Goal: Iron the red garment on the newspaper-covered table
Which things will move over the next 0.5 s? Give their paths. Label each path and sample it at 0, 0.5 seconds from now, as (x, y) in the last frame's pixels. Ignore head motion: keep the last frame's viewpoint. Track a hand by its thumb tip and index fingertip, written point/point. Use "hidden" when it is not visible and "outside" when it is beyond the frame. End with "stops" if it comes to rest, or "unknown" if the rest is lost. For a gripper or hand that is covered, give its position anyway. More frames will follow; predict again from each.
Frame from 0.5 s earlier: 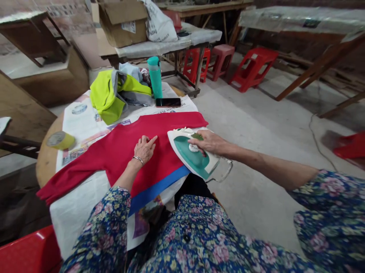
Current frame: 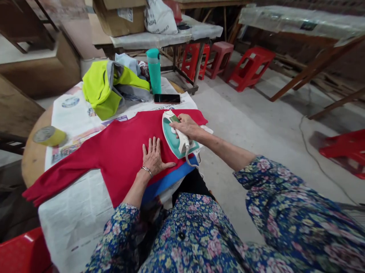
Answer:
green and white iron: (179, 134) (169, 124)
right hand: (167, 124)/(172, 122) (155, 110)/(162, 111)

